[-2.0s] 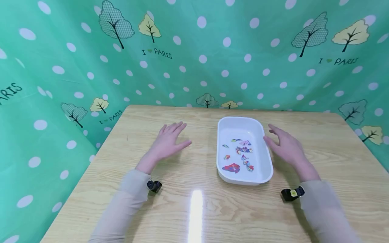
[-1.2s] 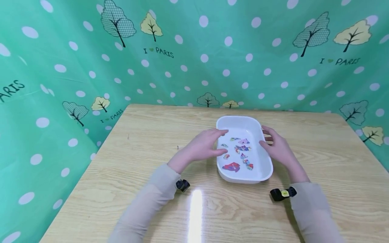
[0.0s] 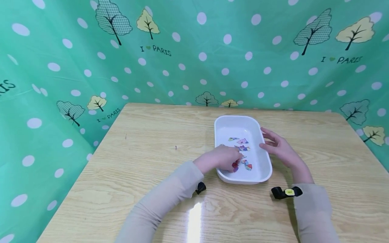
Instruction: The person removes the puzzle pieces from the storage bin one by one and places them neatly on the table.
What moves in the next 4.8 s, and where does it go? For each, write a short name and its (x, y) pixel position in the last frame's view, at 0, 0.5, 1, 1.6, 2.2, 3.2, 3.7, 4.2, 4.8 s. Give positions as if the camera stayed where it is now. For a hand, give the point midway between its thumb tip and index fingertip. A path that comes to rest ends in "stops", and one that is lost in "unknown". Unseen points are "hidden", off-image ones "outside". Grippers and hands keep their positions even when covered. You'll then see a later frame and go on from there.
large red and purple puzzle piece: (235, 167) (237, 164) (239, 158) (241, 151) (222, 134) (204, 129) (201, 132) stops
left hand: (233, 170) (236, 167) (241, 159) (241, 148) (218, 130) (200, 125) (198, 127) stops

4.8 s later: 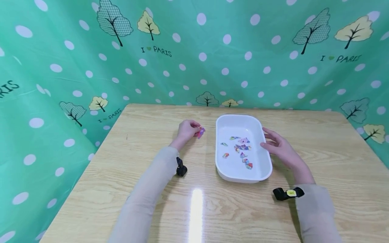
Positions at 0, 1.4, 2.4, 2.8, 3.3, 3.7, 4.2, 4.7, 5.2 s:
small red and teal puzzle piece: (249, 165) (249, 165) (250, 164) (249, 162) (249, 159) (246, 151) (239, 139) (230, 134) (216, 129)
left hand: (198, 128) (249, 159) (251, 168) (250, 167) (250, 163) (248, 155) (241, 140) (231, 132) (214, 126)

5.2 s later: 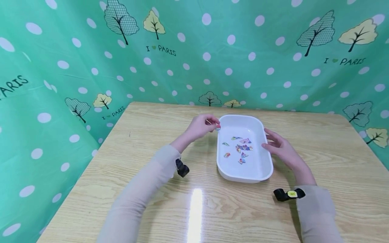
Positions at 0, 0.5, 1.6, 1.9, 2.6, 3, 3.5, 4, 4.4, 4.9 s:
small red and teal puzzle piece: (218, 128) (203, 128) (194, 130) stops
left hand: (217, 125) (200, 125) (190, 128) (190, 128) (192, 122) (207, 124) (231, 140) (244, 153) (243, 160) (241, 165)

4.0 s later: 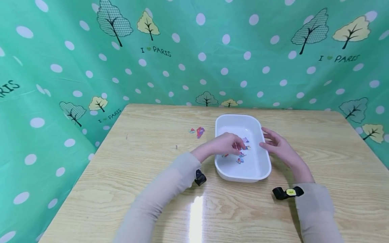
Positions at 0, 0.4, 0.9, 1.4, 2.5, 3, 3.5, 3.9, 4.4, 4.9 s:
small blue multicolored puzzle piece: (239, 161) (239, 161) (240, 161) (239, 161) (241, 158) (243, 153) (244, 148) (240, 141) (230, 136) (218, 131)
left hand: (241, 153) (241, 160) (239, 164) (237, 164) (239, 158) (242, 154) (244, 148) (239, 141) (229, 135) (217, 130)

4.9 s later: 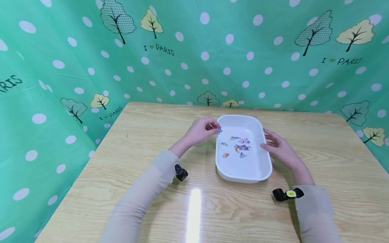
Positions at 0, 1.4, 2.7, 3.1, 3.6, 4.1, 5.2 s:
small blue multicolored puzzle piece: (219, 131) (188, 128) stops
left hand: (218, 130) (185, 127) (182, 126) (184, 124) (195, 127) (213, 133) (241, 152)

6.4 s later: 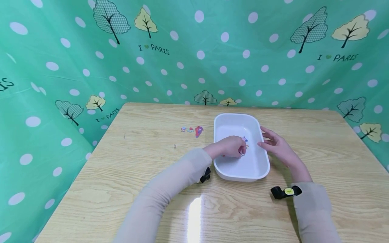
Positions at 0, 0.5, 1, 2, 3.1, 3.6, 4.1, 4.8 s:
small purple triangular puzzle piece: (241, 154) (241, 154) (241, 153) (237, 145) (204, 131) (188, 128) (179, 127) (178, 128)
left hand: (241, 157) (239, 156) (240, 154) (235, 144) (204, 130) (185, 126) (176, 126) (175, 126)

